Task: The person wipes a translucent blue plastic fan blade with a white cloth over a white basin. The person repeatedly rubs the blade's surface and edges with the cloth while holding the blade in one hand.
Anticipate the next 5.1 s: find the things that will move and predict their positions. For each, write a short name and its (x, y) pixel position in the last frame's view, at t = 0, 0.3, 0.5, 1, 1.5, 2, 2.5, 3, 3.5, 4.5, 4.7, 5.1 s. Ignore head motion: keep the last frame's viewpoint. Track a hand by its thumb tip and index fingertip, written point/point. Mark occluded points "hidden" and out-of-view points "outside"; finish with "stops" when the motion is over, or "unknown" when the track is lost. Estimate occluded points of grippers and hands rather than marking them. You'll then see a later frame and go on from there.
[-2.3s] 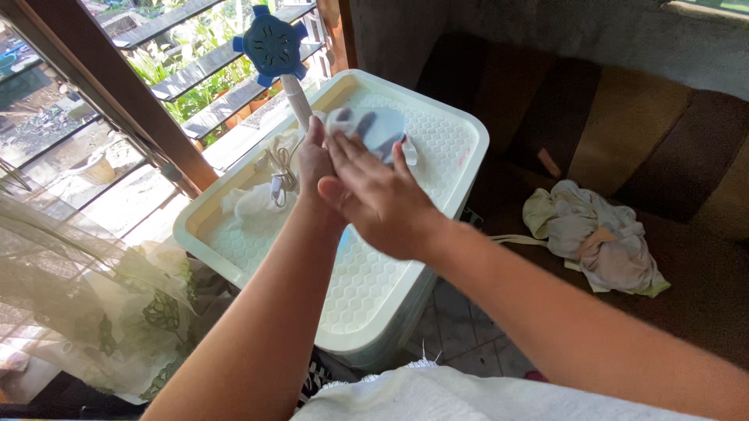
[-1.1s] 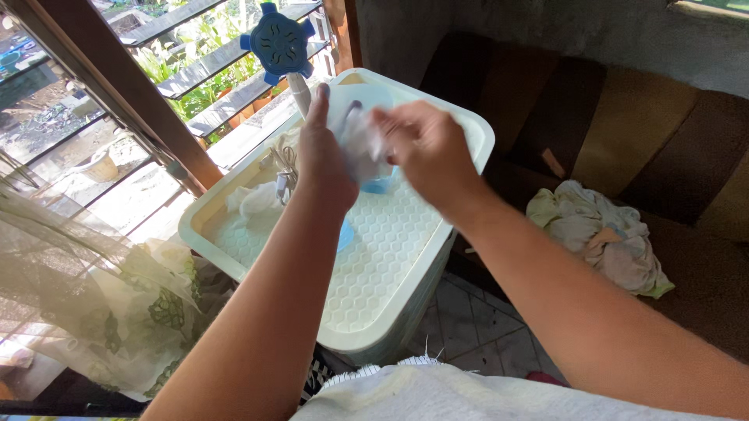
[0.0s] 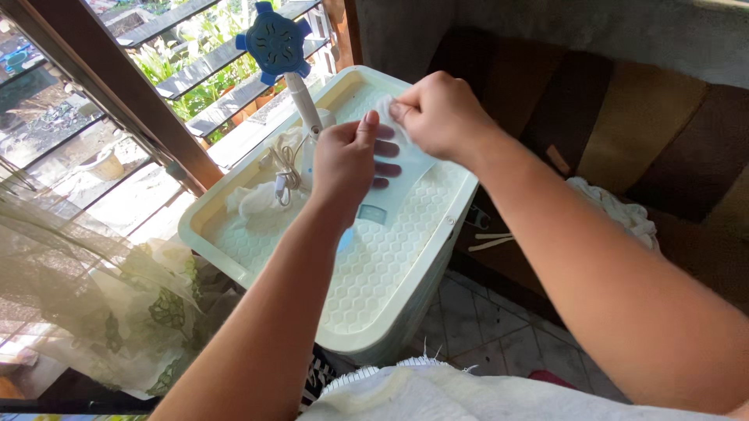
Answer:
translucent blue fan blade: (386, 158) (380, 148) (356, 99) (376, 107) (342, 102) (385, 139) (390, 174) (324, 72) (408, 148) (388, 131) (359, 115) (383, 88)
white cloth: (392, 115) (404, 115) (381, 144) (397, 112) (363, 135) (419, 105) (418, 137) (374, 106) (412, 96) (403, 107) (391, 138) (414, 127)
left hand: (375, 112)/(394, 138) (349, 107)/(370, 128) (306, 68)/(333, 91) (334, 70)/(349, 100) (293, 90)/(322, 107) (362, 77)/(362, 103) (382, 114)/(386, 160) (292, 70)/(318, 82) (393, 112)/(385, 142) (360, 101)/(367, 128) (322, 99)/(346, 126) (348, 68)/(359, 99)
right hand: (393, 111)/(409, 134) (404, 100)/(403, 108) (379, 148)/(359, 141) (390, 97)/(386, 114) (356, 134)/(354, 151) (407, 88)/(408, 110) (405, 125)/(402, 141) (366, 90)/(365, 126) (399, 79)/(396, 100) (397, 95)/(400, 131) (382, 127)/(390, 165) (415, 105)/(405, 133)

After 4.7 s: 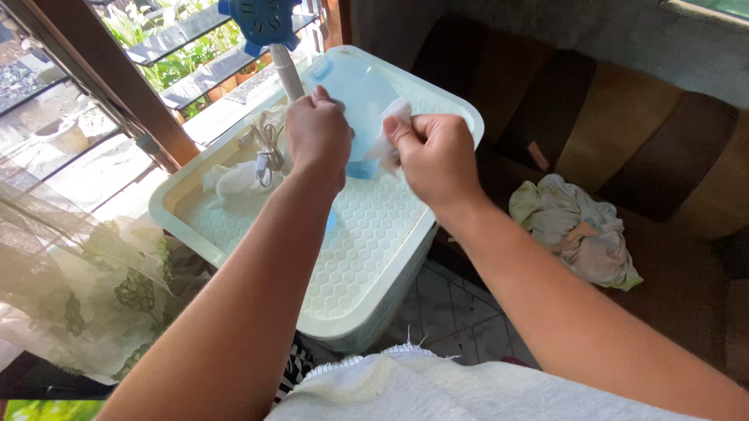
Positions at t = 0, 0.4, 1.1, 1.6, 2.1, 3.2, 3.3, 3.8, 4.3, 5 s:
translucent blue fan blade: (357, 105) (383, 79) (431, 70) (369, 74) (356, 74) (401, 85) (397, 78) (410, 66) (443, 81) (427, 75)
white cloth: (391, 131) (414, 122) (483, 84) (445, 112) (441, 99) (430, 88) (426, 89) (445, 78) (481, 78) (443, 107)
left hand: (319, 86)/(343, 116) (349, 56)/(358, 89) (394, 109)/(398, 125) (378, 94)/(394, 112) (331, 79)/(354, 98) (377, 61)/(381, 100) (371, 53)/(377, 91) (395, 46)/(388, 85) (428, 54)/(416, 87) (403, 47)/(396, 81)
right hand: (382, 119)/(389, 159) (417, 98)/(405, 127) (493, 52)/(479, 67) (443, 94)/(436, 118) (450, 74)/(430, 100) (425, 81)/(424, 93) (421, 85)/(420, 101) (444, 61)/(445, 73) (488, 54)/(487, 64) (438, 113)/(433, 119)

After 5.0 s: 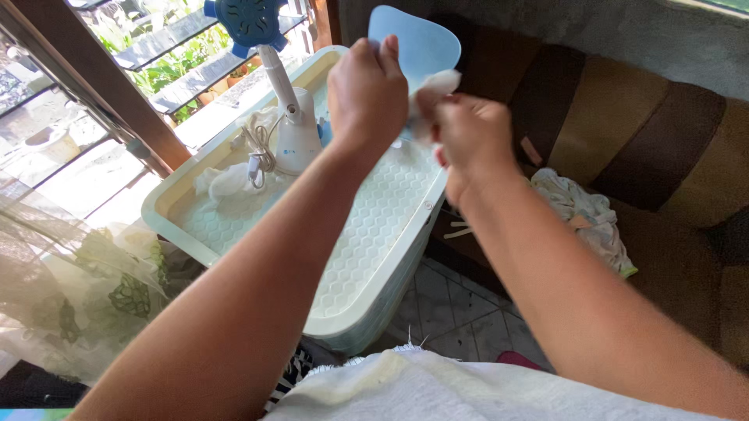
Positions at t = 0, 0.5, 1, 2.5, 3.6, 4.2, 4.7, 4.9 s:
translucent blue fan blade: (415, 64) (408, 65) (423, 96) (399, 44) (400, 64) (362, 106) (372, 111) (382, 132)
white cloth: (433, 96) (422, 103) (465, 86) (431, 79) (469, 84) (404, 76) (384, 108) (367, 113)
left hand: (390, 36)/(385, 71) (381, 35)/(376, 68) (418, 68)/(408, 111) (369, 31)/(358, 63) (454, 136)/(380, 69) (319, 74)/(351, 67) (323, 77)/(373, 63) (335, 80)/(383, 66)
right hand: (428, 103)/(423, 109) (407, 105)/(411, 122) (464, 69)/(464, 82) (434, 66)/(426, 83) (464, 70)/(463, 88) (410, 78)/(416, 63) (391, 111)/(378, 107) (360, 112)/(367, 116)

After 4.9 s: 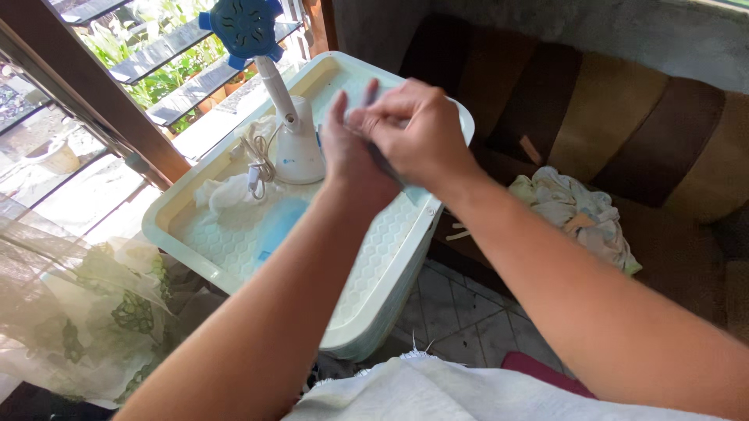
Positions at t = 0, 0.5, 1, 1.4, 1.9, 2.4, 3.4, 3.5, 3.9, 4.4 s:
translucent blue fan blade: (380, 140) (380, 132) (355, 112) (331, 111) (337, 110) (339, 113) (350, 122) (337, 128) (380, 96) (378, 71)
white cloth: (365, 123) (382, 106) (370, 103) (347, 114) hidden hidden hidden hidden (410, 102) (425, 150)
left hand: (333, 90)/(380, 75) (317, 93)/(376, 86) (304, 81)/(360, 80) (296, 78)/(358, 79) (286, 77)/(351, 76) (308, 92)/(363, 86) (341, 96)/(391, 107) (320, 101)/(364, 123) (314, 98)/(350, 125) (354, 89)/(359, 80)
right hand: (358, 122)/(365, 125) (388, 84)/(397, 83) (352, 135)/(364, 92) (338, 156)/(337, 104) (353, 163)/(347, 105) (348, 149)/(355, 101) (367, 125)/(375, 96) (355, 159)/(358, 120) (402, 94)/(392, 91) (402, 109)/(412, 129)

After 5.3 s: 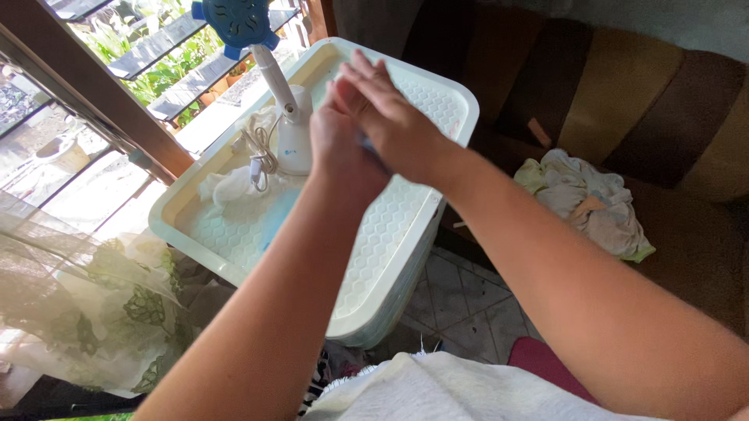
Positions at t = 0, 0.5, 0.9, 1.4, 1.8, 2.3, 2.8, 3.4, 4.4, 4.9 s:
translucent blue fan blade: (365, 134) (357, 90) (388, 123) (344, 120) (398, 40) (354, 61) (309, 85) (399, 135) (346, 155) (315, 205)
white cloth: hidden hidden (386, 111) (406, 106) (425, 102) (423, 164) (402, 178) (427, 79) (410, 126) (374, 135)
left hand: (326, 84)/(367, 65) (289, 82)/(359, 74) (359, 80)/(396, 76) (303, 71)/(357, 86) (377, 83)/(335, 79) (266, 32)/(299, 8) (287, 68)/(294, 46) (336, 46)/(386, 40) (322, 96)/(333, 111) (305, 163)/(298, 158)
right hand: (352, 86)/(349, 65) (343, 111)/(336, 83) (392, 57)/(382, 65) (331, 162)/(334, 129) (428, 57)/(416, 63) (378, 104)/(383, 132) (369, 131)/(374, 153) (357, 72)/(368, 37) (387, 94)/(384, 119) (361, 123)/(356, 117)

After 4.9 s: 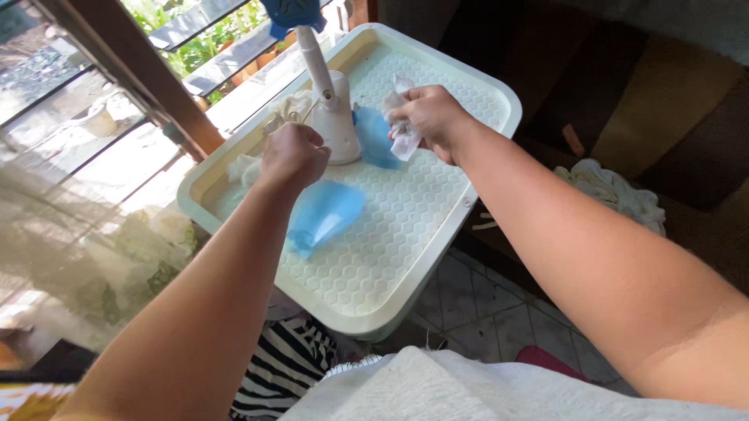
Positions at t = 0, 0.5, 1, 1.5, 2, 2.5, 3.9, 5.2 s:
white cloth: (403, 129) (417, 98) (430, 106) (430, 59) (416, 43) (438, 34) (475, 29) (474, 48)
translucent blue fan blade: (374, 138) (376, 112) (380, 110) (396, 81) (407, 57) (406, 44) (454, 68) (444, 63)
left hand: (328, 152)/(321, 146) (377, 158)/(379, 140) (383, 150)/(359, 120) (374, 92)/(391, 81) (382, 22)/(422, 27) (372, 31)/(408, 32) (415, 39)/(423, 53) (433, 47)/(426, 60)
right hand: (391, 115)/(386, 109) (434, 100)/(415, 80) (440, 88)/(437, 87) (436, 59)/(438, 47) (408, 72)/(409, 60) (418, 54)/(437, 36) (483, 41)/(482, 36) (482, 32)/(482, 35)

